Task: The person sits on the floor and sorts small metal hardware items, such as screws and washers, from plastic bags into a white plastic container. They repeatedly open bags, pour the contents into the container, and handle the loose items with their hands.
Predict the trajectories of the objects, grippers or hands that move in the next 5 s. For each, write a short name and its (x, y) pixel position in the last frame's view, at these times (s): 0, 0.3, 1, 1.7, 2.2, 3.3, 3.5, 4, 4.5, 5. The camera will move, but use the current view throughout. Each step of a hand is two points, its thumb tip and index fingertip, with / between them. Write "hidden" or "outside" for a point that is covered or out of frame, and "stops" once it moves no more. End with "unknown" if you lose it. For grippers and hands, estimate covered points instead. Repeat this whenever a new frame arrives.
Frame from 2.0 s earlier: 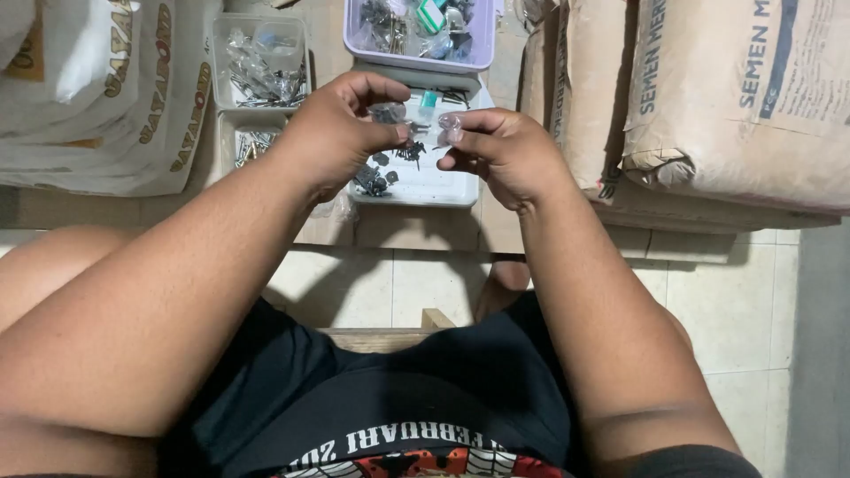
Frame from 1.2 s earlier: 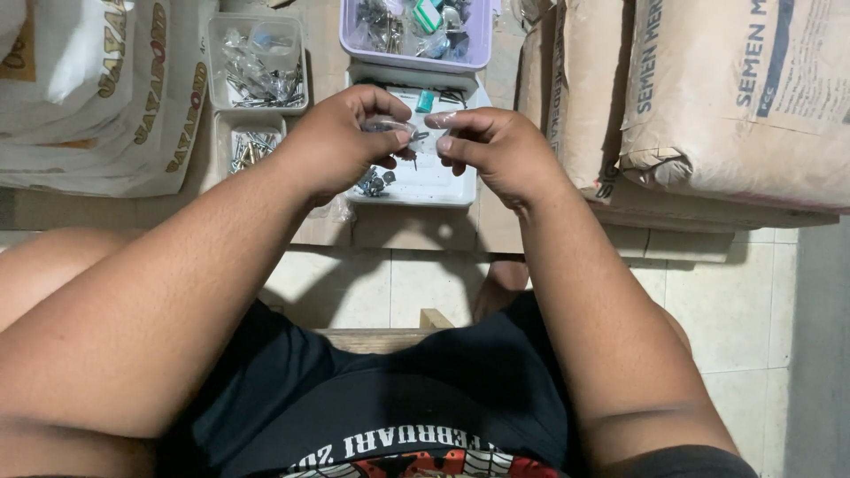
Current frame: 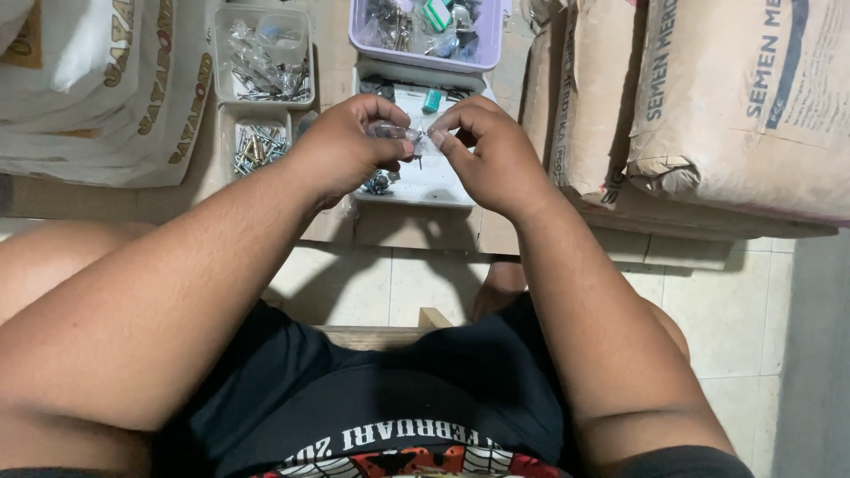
clear plastic bag of small black screws: (413, 137) (412, 134) (329, 70) (331, 78) (329, 78) (338, 82) (339, 82) (344, 91) (390, 110) (417, 143)
left hand: (407, 153)/(401, 128) (403, 145)/(400, 125) (314, 91)/(303, 73) (317, 96)/(307, 76) (316, 98)/(305, 81) (325, 103)/(315, 86) (325, 106)/(317, 86) (336, 111)/(328, 93) (356, 123)/(362, 108) (399, 147)/(405, 135)
right hand: (442, 134)/(436, 129) (450, 123)/(447, 127) (455, 152)/(455, 152) (454, 145)/(456, 144) (455, 141)/(463, 148) (455, 148)/(447, 150) (455, 148)/(448, 150) (453, 147)/(446, 160) (428, 108)/(426, 99) (437, 144)/(432, 131)

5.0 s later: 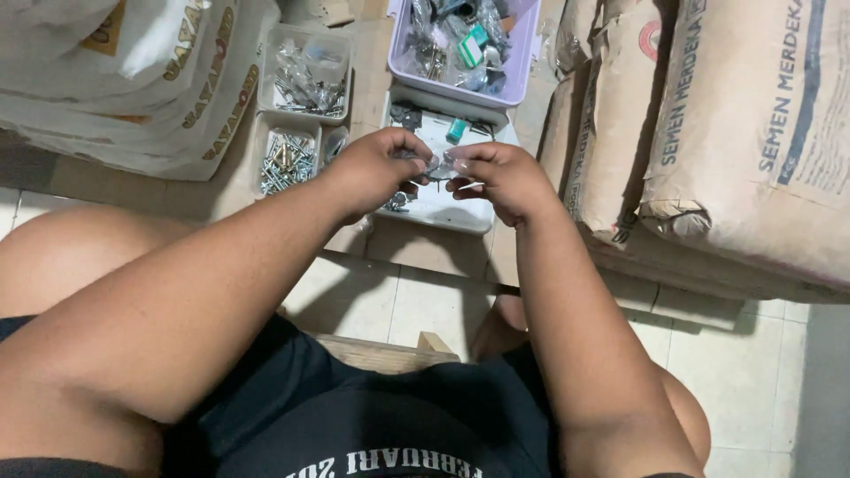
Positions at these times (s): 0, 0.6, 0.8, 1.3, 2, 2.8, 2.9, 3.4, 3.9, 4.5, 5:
clear plastic bag of small black screws: (437, 165) (444, 158) (447, 157) (438, 168) (436, 182) (433, 183) (434, 183) (439, 164) (442, 141) (464, 147) (483, 162)
left hand: (420, 166)/(427, 155) (423, 170)/(416, 135) (414, 161)/(412, 139) (407, 173)/(409, 149) (410, 174)/(415, 160) (418, 176)/(425, 166) (420, 175)/(427, 165) (415, 156)/(419, 141) (407, 145)/(411, 119) (418, 140)/(421, 120) (437, 155)/(439, 139)
right hand: (455, 168)/(452, 156) (470, 171)/(472, 154) (472, 167)/(474, 150) (461, 177)/(467, 161) (462, 191)/(455, 179) (447, 206)/(448, 184) (447, 211)/(448, 185) (457, 189)/(461, 166) (476, 156)/(475, 145) (509, 158)/(520, 150) (546, 161)/(540, 164)

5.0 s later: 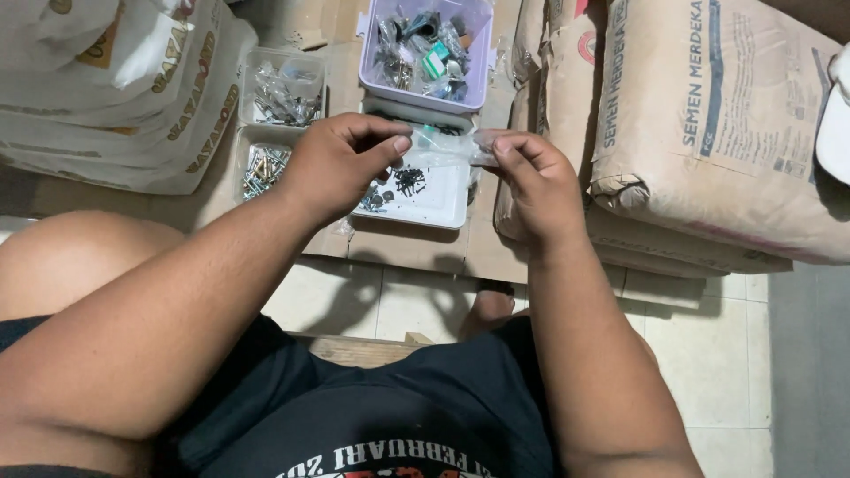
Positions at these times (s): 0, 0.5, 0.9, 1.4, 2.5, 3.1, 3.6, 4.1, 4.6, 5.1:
clear plastic bag of small black screws: (445, 145) (441, 144) (435, 139) (439, 147) (435, 148) (376, 95) (320, 179) (333, 168) hidden hidden
left hand: (403, 138)/(404, 126) (399, 133)/(404, 124) (388, 126)/(392, 121) (392, 137)/(395, 134) (382, 151)/(383, 141) (329, 113)/(330, 109) (292, 190)/(290, 193) (333, 183)/(308, 156) (387, 163)/(366, 67) (349, 157)/(338, 88)
right hand: (499, 141)/(496, 145) (483, 149)/(509, 115) (477, 149)/(504, 104) (487, 130)/(515, 100) (489, 129)/(515, 106) (501, 106)/(529, 86) (526, 106)/(545, 86) (505, 103)/(515, 90) (418, 106)/(467, 43) (366, 51)/(380, 52)

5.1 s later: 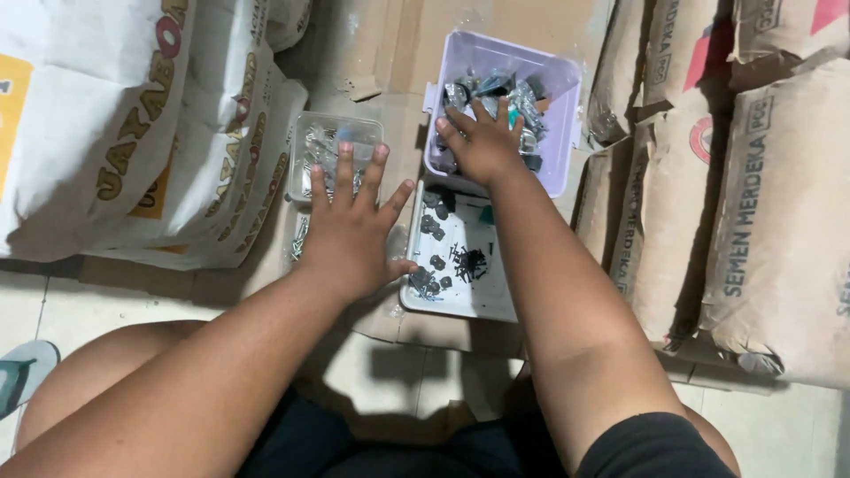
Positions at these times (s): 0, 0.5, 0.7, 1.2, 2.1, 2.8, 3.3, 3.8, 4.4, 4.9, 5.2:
fuller clear plastic bag of black screws: hidden (498, 115) (512, 114) (496, 223) (525, 331) (535, 314) (529, 315) (511, 313) (497, 305) (487, 319) (487, 318)
left hand: (418, 269)/(408, 185) (412, 264)/(398, 190) (418, 239)/(404, 181) (475, 245)/(482, 209) (492, 340)/(485, 290) (495, 324)/(487, 273) (501, 321)/(504, 277) (497, 334)/(496, 274) (499, 332)/(486, 277) (491, 330)/(484, 312) (491, 326)/(482, 307)
right hand: (435, 123)/(447, 112) (491, 103)/(470, 109) (545, 103)/(487, 104) (734, 247)/(538, 231) (591, 359)/(601, 342) (629, 329)/(589, 339) (588, 333)/(562, 313) (536, 328)/(528, 307) (521, 319)/(522, 305) (508, 334)/(505, 320) (506, 329)/(507, 324)

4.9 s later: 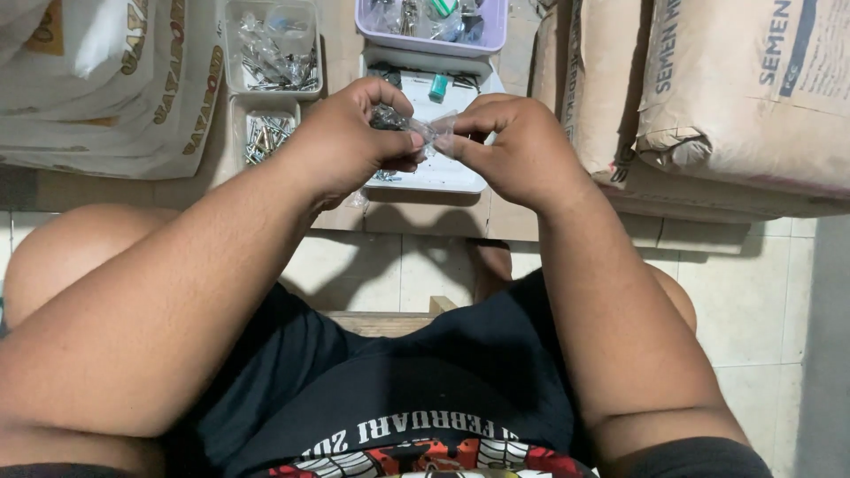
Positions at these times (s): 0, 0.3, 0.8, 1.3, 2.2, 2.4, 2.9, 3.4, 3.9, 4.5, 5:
fuller clear plastic bag of black screws: (413, 127) (414, 128) (392, 108) (288, 80) (285, 83) (288, 83) (292, 89) (294, 90) stops
small black screw: hidden hidden (466, 115) (439, 158) stops
left hand: (419, 139)/(409, 119) (420, 137)/(408, 118) (378, 117)/(376, 103) (277, 79)/(268, 70) (275, 82)/(266, 76) (278, 84)/(269, 79) (283, 92)/(277, 83) (284, 92)/(278, 86) stops
right hand: (435, 140)/(433, 129) (434, 137)/(435, 134) (472, 116)/(477, 123) (443, 156)/(446, 168) (437, 161)/(445, 161) (436, 161)/(445, 156) (435, 160)/(444, 155) (438, 159)/(445, 154) (442, 159)/(444, 162) stops

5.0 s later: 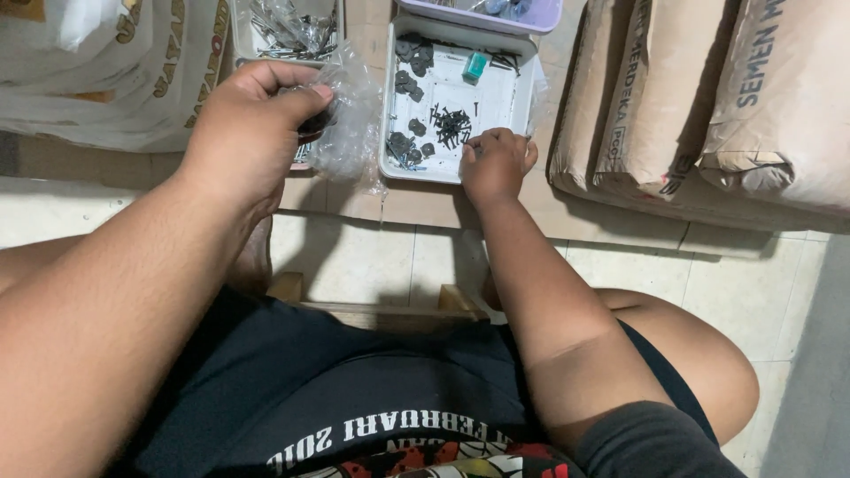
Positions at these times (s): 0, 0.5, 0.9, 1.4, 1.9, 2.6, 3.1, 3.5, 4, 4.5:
fuller clear plastic bag of black screws: (339, 88) (339, 89) (340, 89) (344, 93) (424, 87) (488, 109) (468, 91) (466, 99) (454, 118) (450, 109)
small black screw: (469, 145) hidden hidden hidden (471, 74) hidden hidden hidden hidden hidden
left hand: (328, 90)/(322, 82) (328, 93)/(325, 83) (331, 94)/(325, 82) (335, 97)/(331, 87) (399, 104)/(408, 83) (465, 122)/(475, 83) (436, 86)/(443, 67) (434, 88)/(439, 76) (421, 110)/(430, 103) (416, 105)/(427, 97)
right hand: (469, 149)/(469, 150) (473, 148)/(469, 149) (474, 148)/(470, 147) (474, 148)/(475, 145) (478, 80)/(477, 72) (529, 86)/(545, 94) (513, 121)/(505, 103) (503, 117)/(505, 104) (491, 114)/(485, 115) (486, 117)/(480, 116)

